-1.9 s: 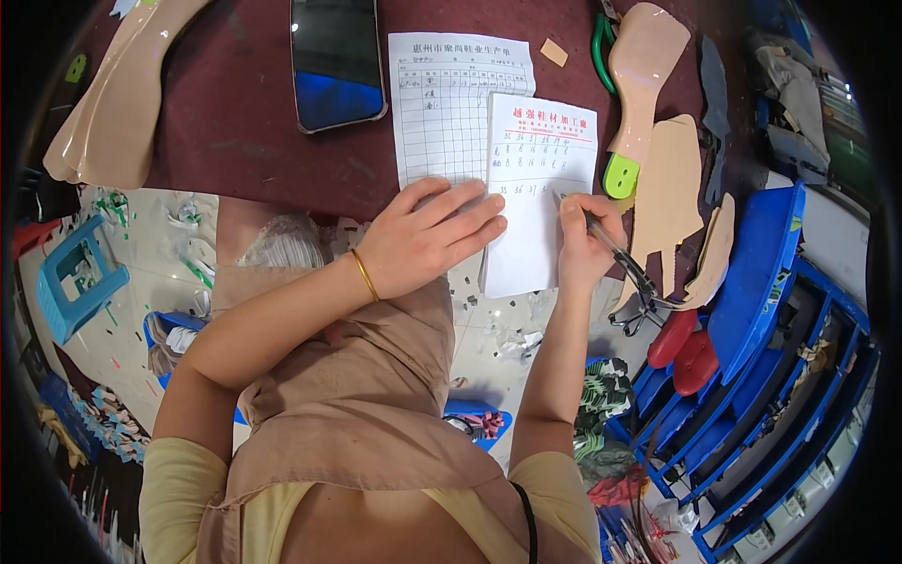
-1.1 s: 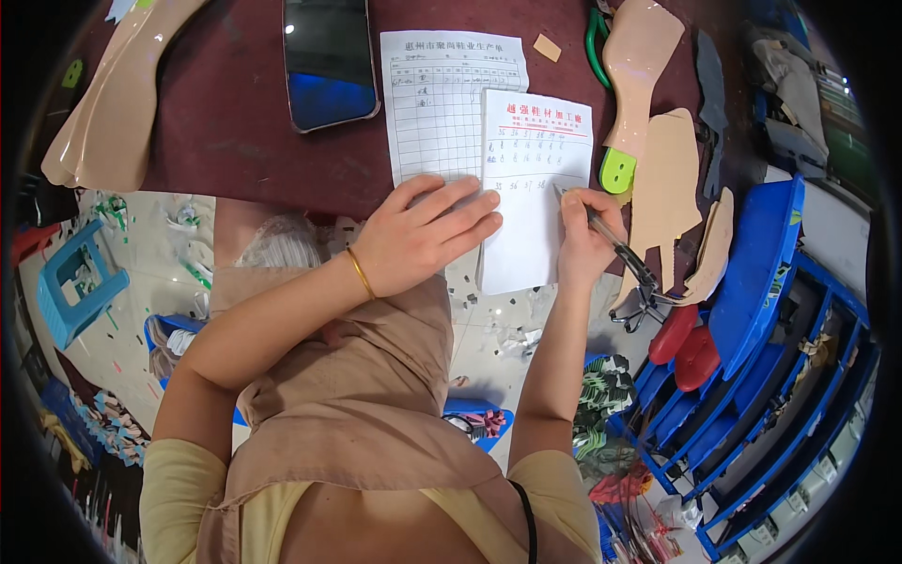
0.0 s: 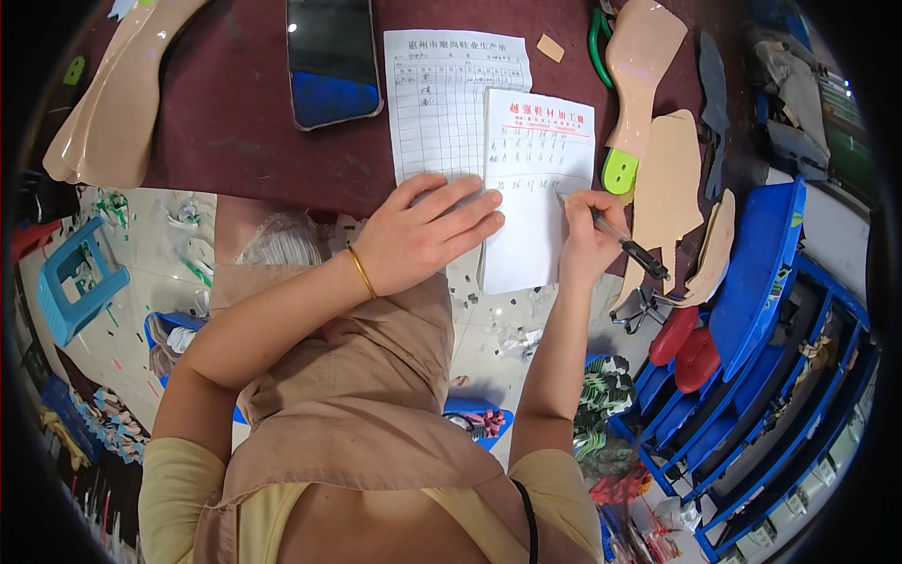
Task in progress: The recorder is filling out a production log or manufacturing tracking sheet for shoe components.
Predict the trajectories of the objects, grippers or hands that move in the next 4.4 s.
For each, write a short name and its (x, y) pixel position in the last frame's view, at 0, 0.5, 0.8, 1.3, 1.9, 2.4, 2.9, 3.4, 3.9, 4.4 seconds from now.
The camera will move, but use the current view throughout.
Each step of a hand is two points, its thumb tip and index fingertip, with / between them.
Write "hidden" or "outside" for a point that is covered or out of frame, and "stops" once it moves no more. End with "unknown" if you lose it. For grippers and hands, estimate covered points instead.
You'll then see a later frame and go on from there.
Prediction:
black and clear pen: (615, 235) (621, 234) (624, 235) (621, 233) (620, 233) (627, 238) (629, 236) (625, 233) (600, 255) (560, 246)
right hand: (573, 196)/(578, 200) (587, 196)/(593, 197) (587, 195)/(593, 197) (584, 198)/(590, 199) (581, 196)/(586, 197) (594, 198)/(598, 201) (599, 196)/(602, 200) (597, 195)/(600, 202) (575, 204)/(585, 203) (518, 208)/(524, 204)

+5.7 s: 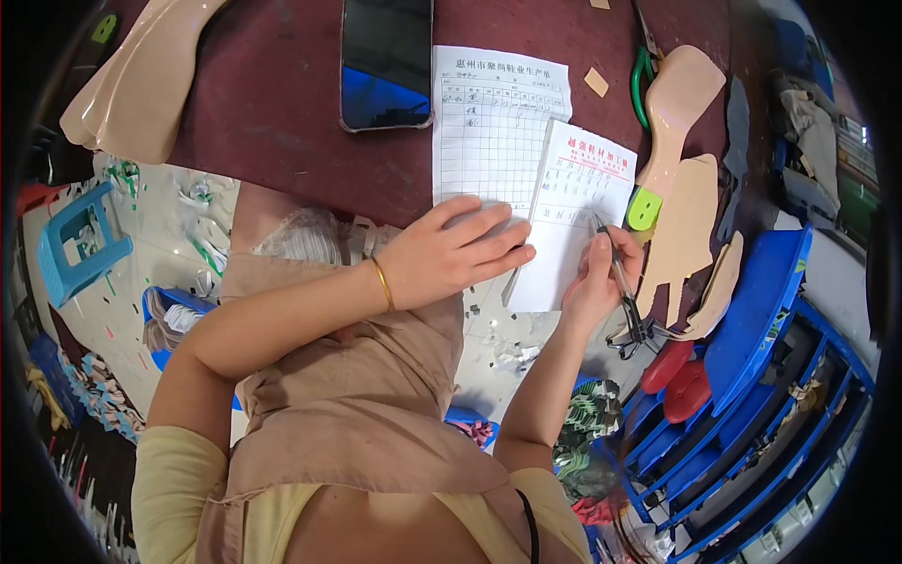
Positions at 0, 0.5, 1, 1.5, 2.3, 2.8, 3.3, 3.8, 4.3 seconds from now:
black and clear pen: (619, 276) (620, 276) (625, 286) (596, 287) (579, 290) (580, 287) (583, 289) (591, 288) (594, 283)
right hand: (603, 238)/(613, 231) (600, 233)/(611, 228) (593, 257)/(608, 247) (562, 255)/(578, 247) (541, 245)/(556, 245) (542, 245)/(556, 245) (545, 245)/(559, 246) (558, 249)/(566, 248) (564, 247)/(572, 246)

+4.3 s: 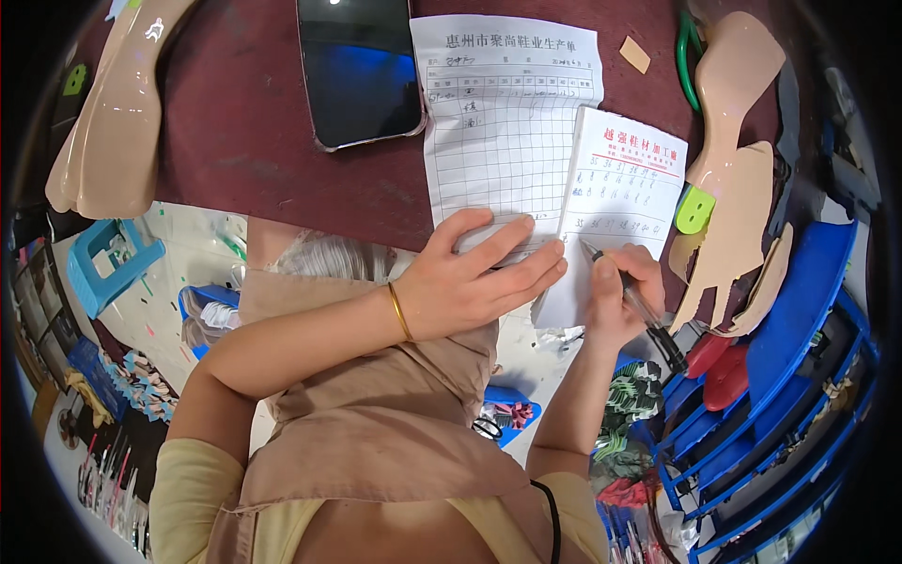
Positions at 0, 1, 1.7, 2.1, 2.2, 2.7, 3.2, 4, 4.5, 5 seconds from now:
black and clear pen: (634, 302) (630, 306) (660, 310) (643, 300) (641, 301) (642, 304) (683, 318) (650, 303) (652, 304) (690, 288)
right hand: (601, 258)/(611, 256) (591, 257)/(606, 259) (632, 275)/(643, 271) (607, 257)/(619, 257) (605, 256)/(617, 256) (607, 259)/(618, 259) (666, 278)/(674, 277) (618, 261)/(630, 262) (623, 260)/(634, 263) (674, 261)/(679, 256)

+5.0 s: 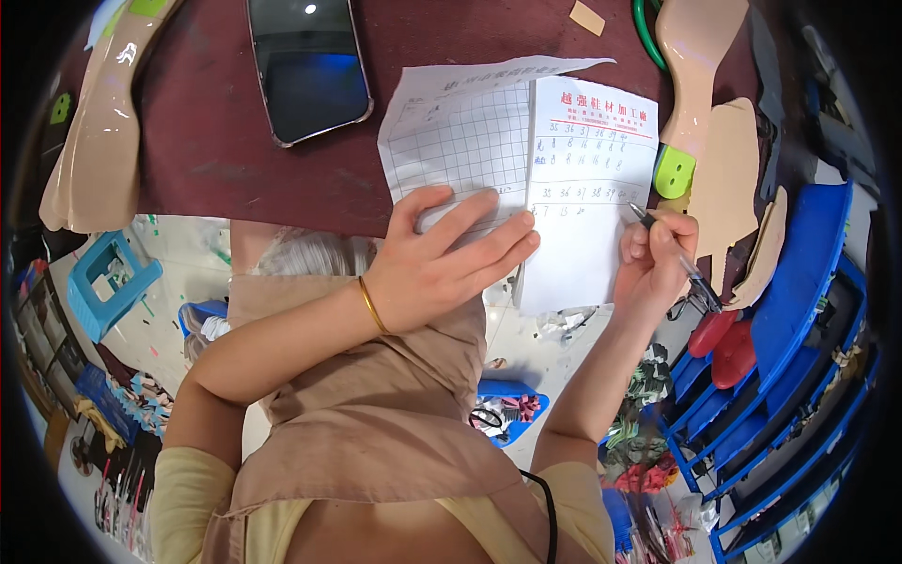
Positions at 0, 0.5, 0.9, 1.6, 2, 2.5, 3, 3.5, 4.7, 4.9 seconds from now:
black and clear pen: (678, 255) (666, 259) (650, 271) (651, 271) (661, 274) (663, 266) (656, 271) (655, 270) (668, 269) (668, 270)
left hand: (488, 256)/(528, 238) (514, 221)/(521, 126) (523, 248)/(547, 172) (514, 249)/(539, 170) (517, 248)/(545, 169) (514, 248)/(547, 169) (514, 246)/(547, 170) (513, 244)/(548, 169) (507, 241)/(548, 168) (504, 241)/(547, 169)
right hand: (658, 228)/(663, 222) (639, 228)/(647, 215) (616, 231)/(625, 232) (612, 227)/(619, 230) (628, 232)/(634, 233) (637, 229)/(646, 229) (625, 230)/(632, 230) (625, 228)/(631, 229) (638, 228)/(642, 230) (635, 229)/(640, 229)

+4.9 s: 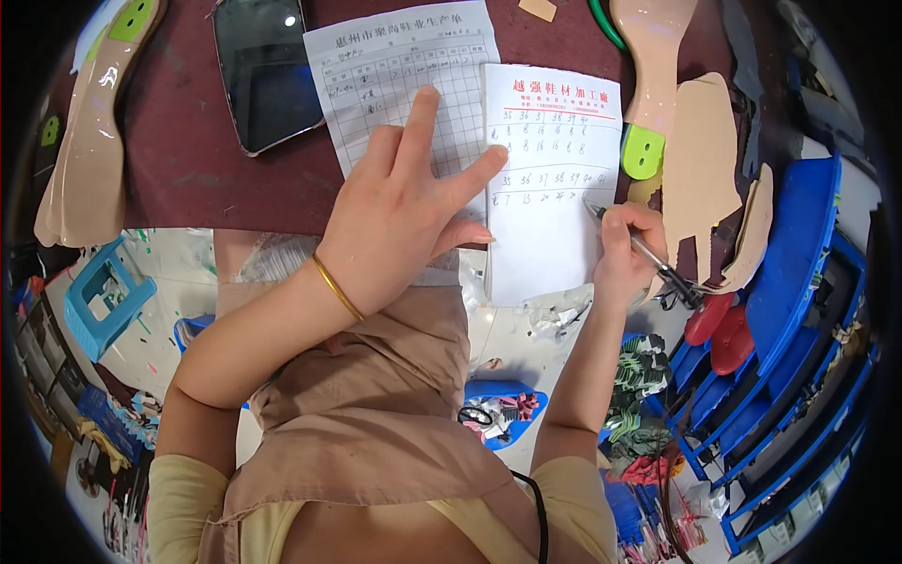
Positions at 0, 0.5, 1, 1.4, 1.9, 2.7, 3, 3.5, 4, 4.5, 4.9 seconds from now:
black and clear pen: (647, 254) (654, 256) (656, 256) (659, 246) (601, 247) (589, 263) (590, 266) (574, 263) (573, 261) (573, 261) (580, 263)
right hand: (610, 214)/(615, 215) (628, 217)/(629, 218) (623, 215)/(631, 218) (644, 202)/(644, 200) (566, 206)/(582, 195) (543, 234)/(555, 225) (539, 234)/(553, 226) (525, 227)/(538, 221) (516, 222)/(534, 218) (518, 222)/(533, 219) (530, 225)/(542, 221)

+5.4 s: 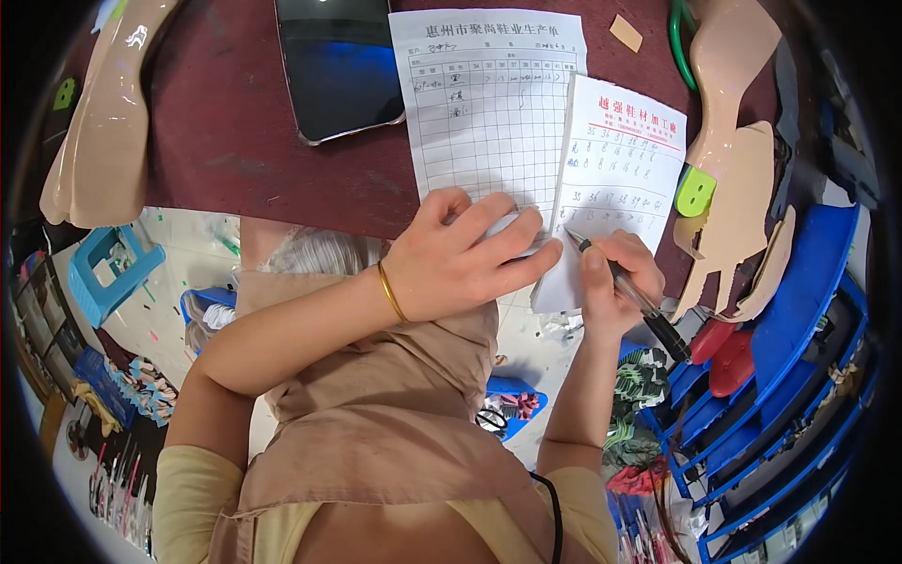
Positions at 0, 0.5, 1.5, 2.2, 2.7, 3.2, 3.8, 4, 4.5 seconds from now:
black and clear pen: (629, 290) (627, 291) (627, 294) (640, 288) (693, 291) (634, 296) stops
right hand: (587, 247)/(598, 244) (581, 244)/(596, 243) (579, 246)/(594, 247) (602, 244)/(610, 242) (671, 272)/(671, 257) (597, 250)/(607, 247) stops

